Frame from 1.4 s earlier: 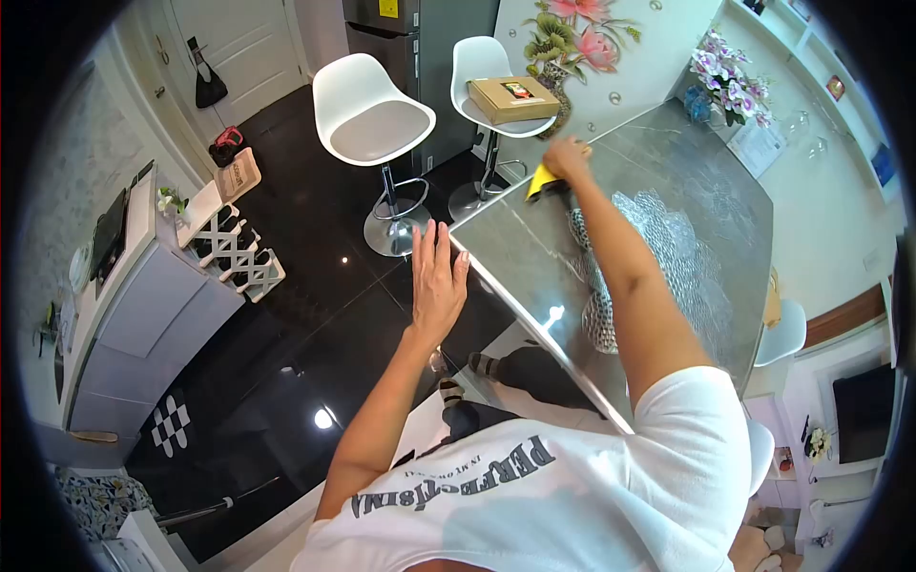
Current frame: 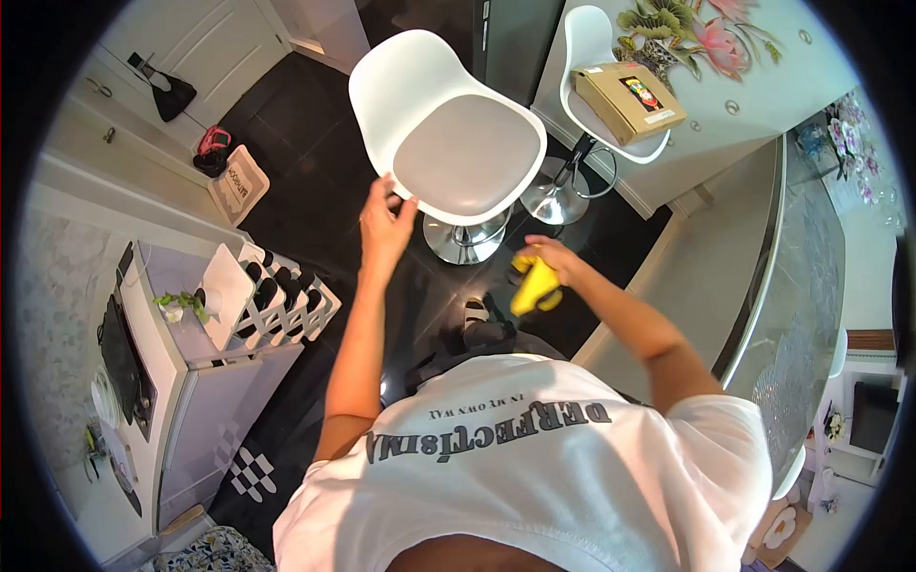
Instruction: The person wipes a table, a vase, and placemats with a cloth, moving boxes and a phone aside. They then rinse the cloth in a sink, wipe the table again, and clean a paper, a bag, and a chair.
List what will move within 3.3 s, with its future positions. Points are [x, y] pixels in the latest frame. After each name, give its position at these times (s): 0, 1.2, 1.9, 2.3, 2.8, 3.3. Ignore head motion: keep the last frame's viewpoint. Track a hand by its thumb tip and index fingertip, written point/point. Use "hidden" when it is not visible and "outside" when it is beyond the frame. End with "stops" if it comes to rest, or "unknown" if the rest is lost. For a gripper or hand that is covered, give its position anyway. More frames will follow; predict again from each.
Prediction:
yellow and black cloth: [534, 285] [601, 335] [669, 202] [630, 164] [648, 203] [679, 194]
white bar stool with grey seat: [455, 143] [578, 234] [596, 233] stops
white bar stool with grey seat: [601, 107] [601, 107] [601, 107] [584, 87] [608, 119] [637, 133]
cardboard box with colorful sticker: [627, 100] [627, 100] [627, 100] [629, 100] [652, 127] [669, 128]
left hand: [415, 197]/[389, 172] [523, 198]/[529, 190] [567, 45]/[548, 35] [578, 36]/[581, 37] [605, 61]/[609, 60] [623, 71]/[625, 71]
right hand: [520, 247]/[519, 246] [621, 322]/[612, 312] [685, 192]/[678, 183] [646, 159]/[640, 151] [672, 193]/[666, 188] [697, 185]/[692, 186]

